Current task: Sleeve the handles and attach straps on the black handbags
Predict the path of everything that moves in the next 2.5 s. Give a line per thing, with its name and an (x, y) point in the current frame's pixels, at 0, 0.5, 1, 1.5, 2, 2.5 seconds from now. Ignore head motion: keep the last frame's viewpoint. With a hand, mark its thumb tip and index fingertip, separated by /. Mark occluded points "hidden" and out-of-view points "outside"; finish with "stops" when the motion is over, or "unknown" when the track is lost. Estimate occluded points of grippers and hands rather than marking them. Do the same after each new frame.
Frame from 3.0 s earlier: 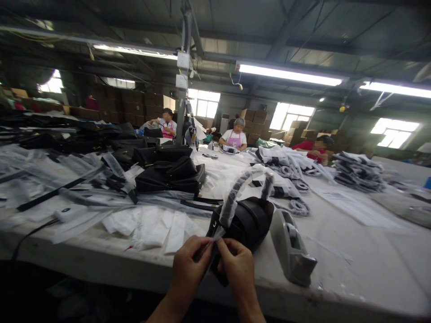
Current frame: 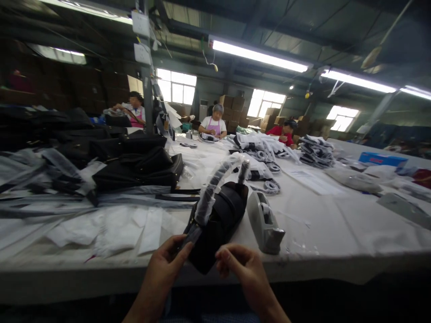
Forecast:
left hand: (195, 242)/(192, 239) (191, 248)/(192, 245) (191, 249)/(193, 252) (190, 250)/(188, 269) (191, 253)/(191, 272) (189, 249)/(191, 266)
right hand: (221, 249)/(217, 258) (192, 238)/(193, 256) (196, 247)/(193, 257) (194, 249)/(188, 260) (195, 249)/(185, 257) (204, 249)/(188, 253)

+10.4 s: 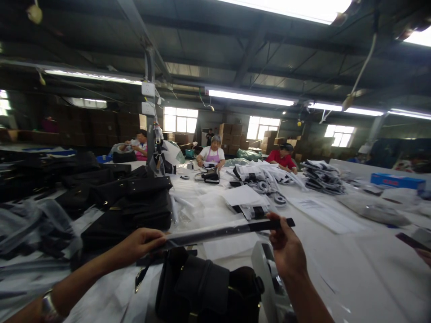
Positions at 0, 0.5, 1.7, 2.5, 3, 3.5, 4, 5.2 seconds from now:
black handbag with gold clasp: (207, 289) (207, 289) (207, 289) (210, 312) (201, 315) (199, 318) (202, 318) (206, 322)
black leather strap: (219, 232) (215, 237) (218, 281) (256, 278) (255, 289) (260, 296) (257, 292) (255, 304)
translucent plastic sleeve: (189, 238) (182, 249) (203, 284) hidden hidden hidden (198, 302) hidden
left hand: (168, 239)/(163, 252) (191, 242)/(193, 241) (257, 258)/(251, 267) (258, 281)/(256, 273) (253, 289)/(255, 284) (258, 299)/(258, 292) (252, 290)/(250, 290) (252, 315)/(257, 305)
right hand: (280, 216)/(274, 214) (264, 216)/(257, 214) (274, 259)/(260, 254) (263, 295)/(260, 278) (249, 300)/(255, 285) (251, 299)/(255, 284) (252, 301)/(256, 287) (264, 318)/outside

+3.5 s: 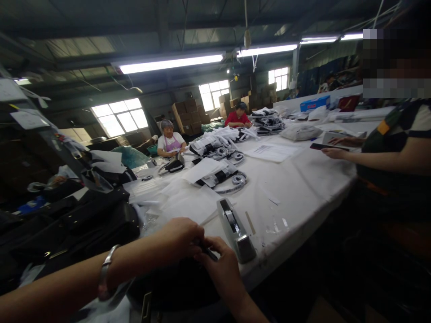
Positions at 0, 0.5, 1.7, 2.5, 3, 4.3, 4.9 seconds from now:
black handbag with gold clasp: (176, 289) (179, 287) (185, 287) (186, 287) (188, 287) (171, 295) (172, 295)
black leather strap: (204, 249) (201, 247) (202, 256) (214, 263) (213, 261) (196, 254) (197, 253)
translucent plastic sleeve: hidden (130, 296) hidden hidden hidden (142, 297) hidden
left hand: (200, 253)/(202, 246) (193, 249)/(193, 250) (196, 267)/(202, 257) (196, 265)/(199, 255) (195, 264)/(199, 253) (195, 260)/(189, 261) (197, 258)/(196, 257)
right hand: (197, 255)/(200, 242) (199, 256)/(201, 244) (210, 261)/(213, 264) (241, 268)/(237, 270) (237, 260)/(231, 257) (206, 260)/(207, 260) (205, 260)/(206, 260)

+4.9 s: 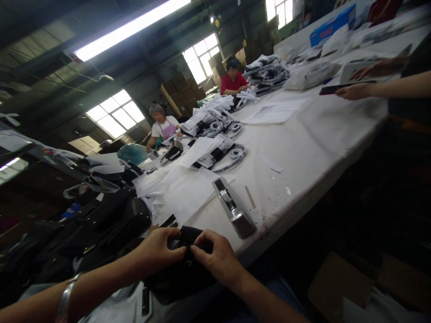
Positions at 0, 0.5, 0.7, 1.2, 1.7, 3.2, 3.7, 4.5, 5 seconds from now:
black handbag with gold clasp: (181, 273) (180, 273) (179, 276) (179, 275) (179, 276) (178, 272) (178, 277) (161, 272) (132, 305)
black leather strap: (187, 242) (186, 242) (186, 244) (184, 243) (183, 246) (179, 245) (178, 249) (143, 262) (119, 287)
translucent plastic sleeve: hidden hidden hidden hidden hidden hidden hidden (127, 270) (104, 299)
left hand: (185, 248)/(188, 244) (186, 250)/(190, 246) (186, 250)/(190, 246) (183, 252)/(189, 244) (185, 252)/(187, 246) (182, 252)/(185, 244) (182, 256)/(185, 250) (150, 229)/(165, 224) (92, 301)/(124, 301)
right hand: (194, 248)/(196, 247) (194, 250)/(197, 249) (194, 251)/(195, 252) (192, 248)/(196, 249) (192, 251)/(196, 251) (192, 249)/(195, 251) (188, 257)/(195, 257) (182, 238)/(183, 226) (136, 274)/(128, 270)

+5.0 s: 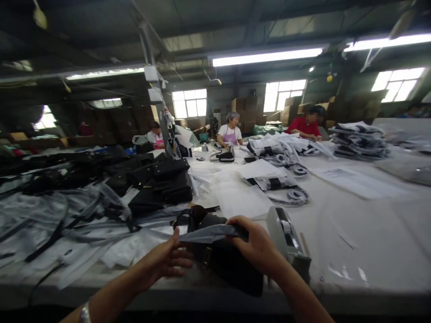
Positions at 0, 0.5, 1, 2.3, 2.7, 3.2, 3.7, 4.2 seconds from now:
black handbag with gold clasp: (226, 256) (201, 240) stops
black leather strap: (205, 234) (208, 196) (198, 186) (166, 132) (160, 148) (168, 163) (168, 149) (219, 184)
translucent plastic sleeve: (202, 235) (204, 196) (195, 184) (172, 167) (199, 193) (211, 229) stops
left hand: (181, 228)/(192, 246) (173, 162)/(179, 160) (155, 150)/(161, 144) (104, 78)/(95, 70) (69, 63)/(74, 56) (88, 74)/(101, 73) (154, 167)/(167, 162) (165, 222)/(170, 215)
right hand: (231, 236)/(226, 228) (208, 190)/(202, 190) (241, 244)/(239, 245) (164, 142)/(172, 145) (186, 179)/(198, 188) (211, 176)/(208, 168) (152, 124)/(159, 132) (211, 171)/(212, 177)

